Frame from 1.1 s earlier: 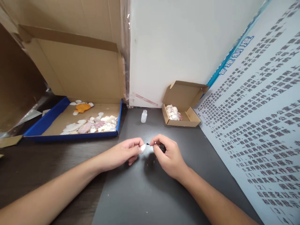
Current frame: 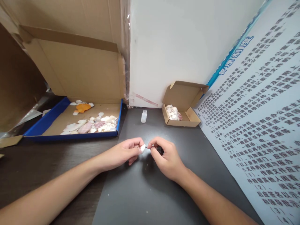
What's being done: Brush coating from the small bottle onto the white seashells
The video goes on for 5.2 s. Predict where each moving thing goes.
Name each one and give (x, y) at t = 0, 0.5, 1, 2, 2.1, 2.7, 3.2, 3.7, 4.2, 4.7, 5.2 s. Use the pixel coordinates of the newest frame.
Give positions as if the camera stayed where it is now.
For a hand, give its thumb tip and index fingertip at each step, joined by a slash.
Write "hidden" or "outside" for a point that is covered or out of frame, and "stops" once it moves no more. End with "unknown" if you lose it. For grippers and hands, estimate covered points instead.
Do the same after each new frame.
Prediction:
left hand: (147, 149)/(141, 152) (149, 149)/(142, 152) (148, 150)/(142, 153) (147, 151)/(142, 153) (147, 151)/(142, 153) (147, 151)/(142, 153) (148, 151)/(142, 153) (147, 151)/(142, 154) (148, 150)/(142, 152) (145, 145)/(142, 147) (145, 145)/(141, 146)

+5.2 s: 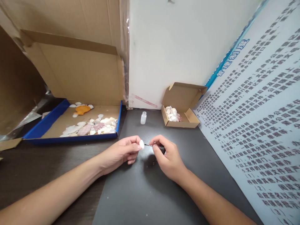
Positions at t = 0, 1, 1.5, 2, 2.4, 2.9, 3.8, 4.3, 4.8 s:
black bottle cap with brush: (157, 148) (155, 149) (155, 154) (156, 152) (156, 153) (155, 155) (156, 154) (156, 152) (157, 150)
right hand: (155, 147)/(151, 149) (149, 149)/(147, 151) (147, 152)/(157, 162) (149, 152)/(157, 160) (148, 153)/(156, 160) (148, 155)/(157, 163) (150, 154)/(158, 162) (150, 152)/(158, 160) (151, 151)/(159, 160)

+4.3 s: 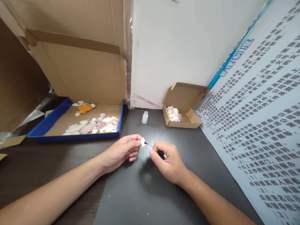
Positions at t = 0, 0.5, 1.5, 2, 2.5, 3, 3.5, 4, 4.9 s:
left hand: (144, 142)/(141, 145) (146, 143)/(142, 146) (144, 144)/(142, 146) (146, 145)/(141, 147) (148, 145)/(141, 149) (148, 146)/(141, 149) (147, 146)/(142, 149) (146, 147)/(141, 149) (142, 148)/(139, 148)

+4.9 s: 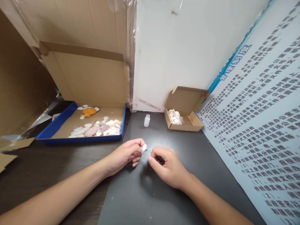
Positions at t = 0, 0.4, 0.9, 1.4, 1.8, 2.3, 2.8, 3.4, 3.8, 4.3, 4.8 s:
black bottle cap with brush: (157, 158) (158, 154) (158, 156) (158, 157) (157, 159) (160, 152) (160, 154) (159, 153) (156, 158) (154, 159) (154, 161)
right hand: (151, 158)/(158, 165) (152, 156)/(158, 163) (151, 158)/(158, 165) (151, 160)/(157, 167) (151, 160)/(157, 167) (153, 155)/(159, 163) (153, 155)/(158, 162) (156, 158)/(155, 160) (160, 166)/(156, 168) (159, 167)/(155, 169) (159, 170)/(154, 173)

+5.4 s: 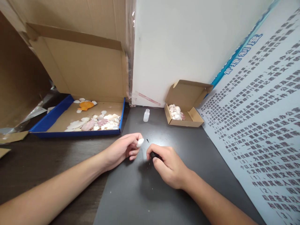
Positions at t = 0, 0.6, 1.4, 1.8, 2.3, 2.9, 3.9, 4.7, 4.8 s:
right hand: (156, 163)/(149, 165) (155, 163)/(149, 167) (154, 167)/(146, 171) (154, 165)/(146, 169) (155, 164)/(147, 169) (156, 160)/(149, 166) stops

